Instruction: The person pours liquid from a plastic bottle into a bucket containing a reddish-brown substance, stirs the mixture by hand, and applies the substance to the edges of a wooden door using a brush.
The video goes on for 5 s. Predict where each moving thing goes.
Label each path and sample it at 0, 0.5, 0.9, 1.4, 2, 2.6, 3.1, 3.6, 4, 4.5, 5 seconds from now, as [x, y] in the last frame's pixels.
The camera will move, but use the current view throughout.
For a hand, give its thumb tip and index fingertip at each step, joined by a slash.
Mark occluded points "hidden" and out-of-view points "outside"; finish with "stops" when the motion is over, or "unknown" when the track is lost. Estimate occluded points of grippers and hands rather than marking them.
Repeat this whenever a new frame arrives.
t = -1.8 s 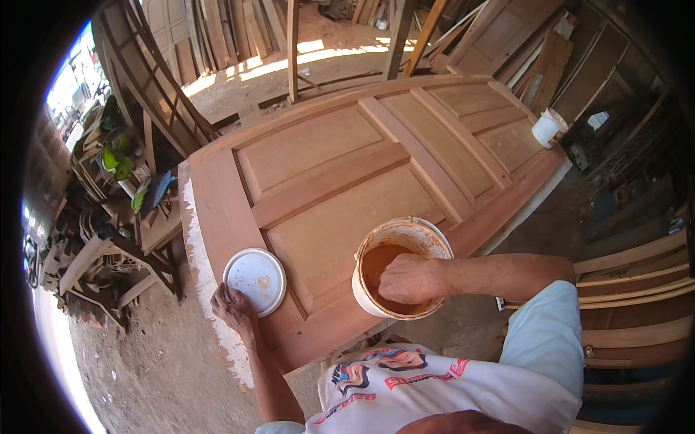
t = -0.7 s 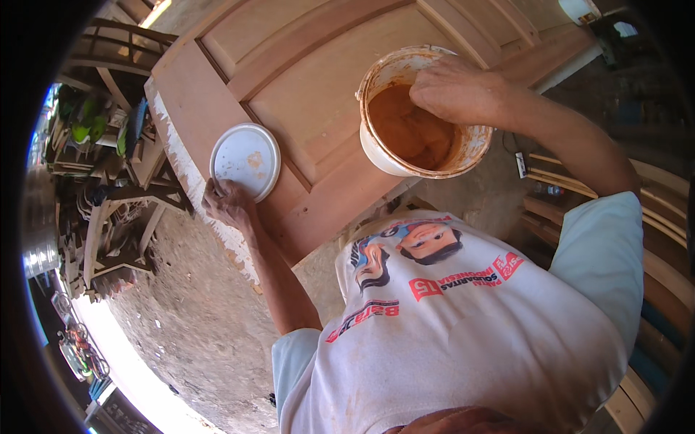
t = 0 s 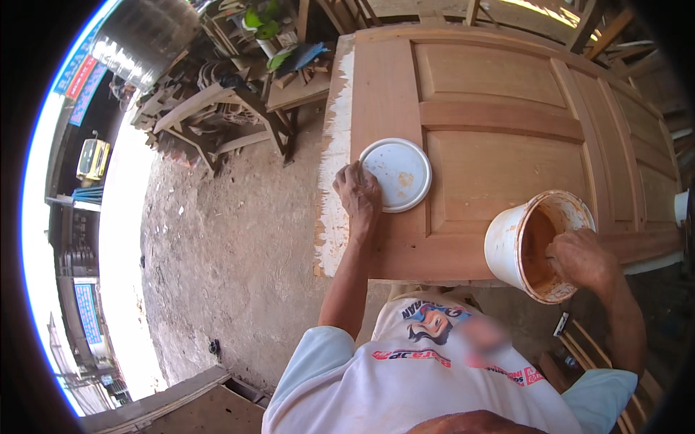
putty knife: hidden [543, 253] hidden hidden hidden [542, 259] [552, 258] [562, 257] [563, 255] [572, 240] [569, 239]
round white plastic lid: [394, 175] [394, 175] [394, 175] [394, 175] [394, 175] [394, 175] [394, 175] [381, 182] [365, 180] [360, 175] [364, 172]
left hand: [365, 174]/[357, 162] [360, 172]/[351, 161] [361, 170]/[352, 160] [363, 170]/[352, 159] [367, 176]/[357, 164] [359, 169]/[348, 159] [358, 167]/[347, 161] [343, 177]/[338, 170] [328, 181]/[327, 171] [327, 182]/[326, 172] [331, 177]/[329, 170]
right hand: [556, 259]/[560, 261] [552, 256]/[556, 257] [551, 255]/[555, 255] [554, 245]/[557, 243] [549, 270]/[554, 266] [552, 268]/[554, 270] [545, 250]/[547, 248] [570, 269]/[574, 264] [569, 275]/[573, 270] [578, 258]/[583, 252] [575, 251]/[581, 244]

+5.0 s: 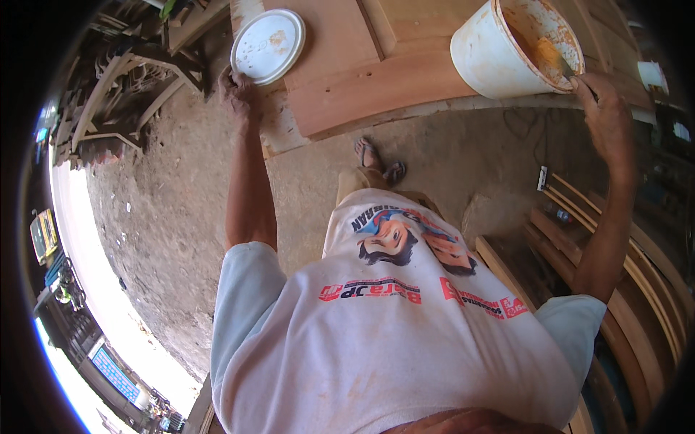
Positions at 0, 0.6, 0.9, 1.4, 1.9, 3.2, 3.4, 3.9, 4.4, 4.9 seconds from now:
putty knife: [564, 68] [555, 65] [553, 69] [569, 78] [517, 83] [355, 119] [354, 115] [319, 114] [333, 114] [316, 106]
left hand: [234, 73]/[233, 68] [233, 72]/[231, 67] [230, 76]/[231, 69] [236, 76]/[233, 74] [239, 76]/[237, 72] [251, 74]/[245, 68] stops
right hand: [577, 81]/[580, 76] [565, 77]/[567, 71] [565, 81]/[566, 79] [579, 91]/[579, 89] [529, 100]/[518, 87] [363, 146]/[364, 126] [362, 141]/[362, 120] [323, 145]/[324, 124] [341, 138]/[342, 119] [327, 126]/[327, 113]

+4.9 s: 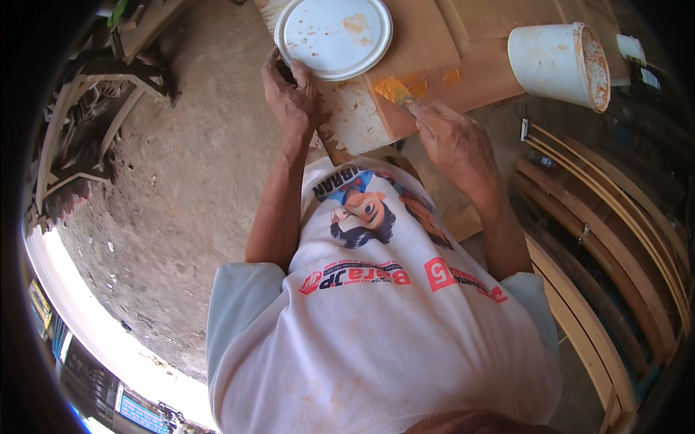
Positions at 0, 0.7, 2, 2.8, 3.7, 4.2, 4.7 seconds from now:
putty knife: [404, 101] [441, 86] [453, 96] [418, 111] [428, 96] [434, 92] [418, 82]
right hand: [424, 123]/[415, 108] [452, 107]/[448, 91] [461, 117]/[456, 101] [428, 139]/[425, 120] [435, 117]/[435, 100] [441, 111]/[438, 98] [446, 90]/[432, 83]

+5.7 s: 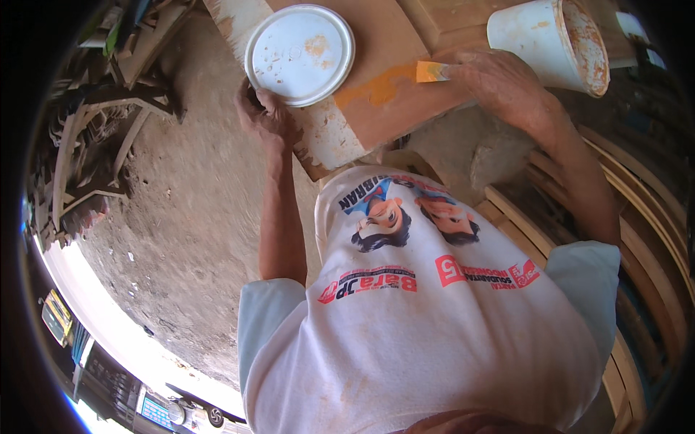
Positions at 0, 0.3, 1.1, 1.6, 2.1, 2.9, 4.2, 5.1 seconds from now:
putty knife: [437, 72] [476, 81] [453, 111] [522, 149] [579, 139] [576, 58] [580, 55] [573, 51]
round white plastic lid: [300, 55] [299, 58] [294, 59] [259, 69] [264, 44] [244, 59] stops
left hand: [261, 90]/[252, 80] [258, 93]/[249, 80] [254, 94]/[243, 84] [218, 102]/[213, 97] [241, 43]/[209, 53] [246, 52]/[213, 81] [260, 45]/[224, 74] [266, 42]/[230, 68]
right hand: [472, 84]/[465, 81] [500, 91]/[492, 83] [476, 127]/[468, 112] [531, 165]/[522, 151] [586, 149]/[576, 135] [581, 72]/[577, 63] [588, 67]/[582, 59] [584, 67]/[576, 57]

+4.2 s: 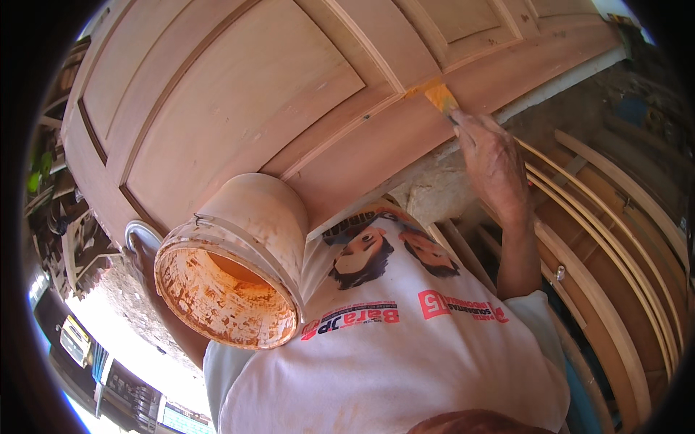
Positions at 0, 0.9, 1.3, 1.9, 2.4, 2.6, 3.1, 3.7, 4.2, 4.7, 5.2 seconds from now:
putty knife: [447, 106] [418, 114] [487, 73] [455, 114] [528, 116] [520, 102] [545, 45] [460, 43] [440, 27] [517, 76] [516, 74]
left hand: [137, 235]/[135, 240] [138, 233]/[135, 238] [138, 238]/[135, 242] [134, 228]/[131, 232] [94, 314]/[88, 305] outside [460, 113]/[451, 59] [463, 107]/[444, 58] [458, 99]/[450, 62] [458, 106]/[450, 63] [459, 109]/[453, 63]
right hand: [461, 128]/[457, 109] [443, 137]/[429, 119] [515, 81]/[498, 70] [481, 133]/[467, 120] [525, 137]/[533, 118] [518, 120]/[526, 102] [540, 60]/[540, 55] [477, 58]/[475, 44] [461, 46]/[455, 35] [519, 97]/[522, 72] [514, 101]/[520, 78]

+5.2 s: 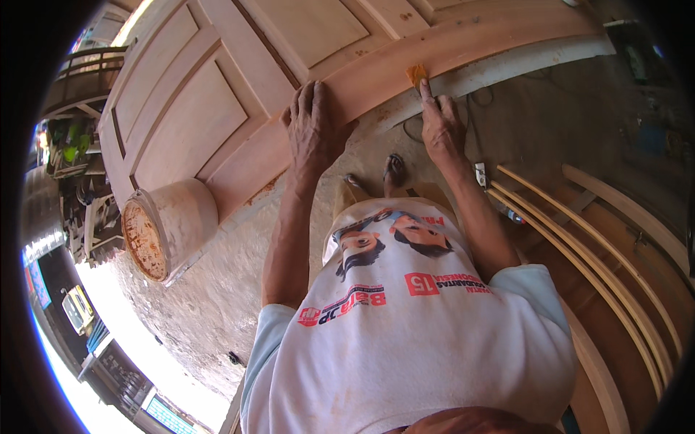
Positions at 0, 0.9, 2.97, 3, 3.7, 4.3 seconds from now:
putty knife: [420, 80] [445, 77] [439, 47] [438, 49] [426, 48] [425, 48]
right hand: [427, 109]/[423, 83] [453, 87]/[449, 96] [458, 62]/[451, 50] [457, 63]/[450, 51] [441, 57]/[435, 46] [437, 62]/[433, 50]

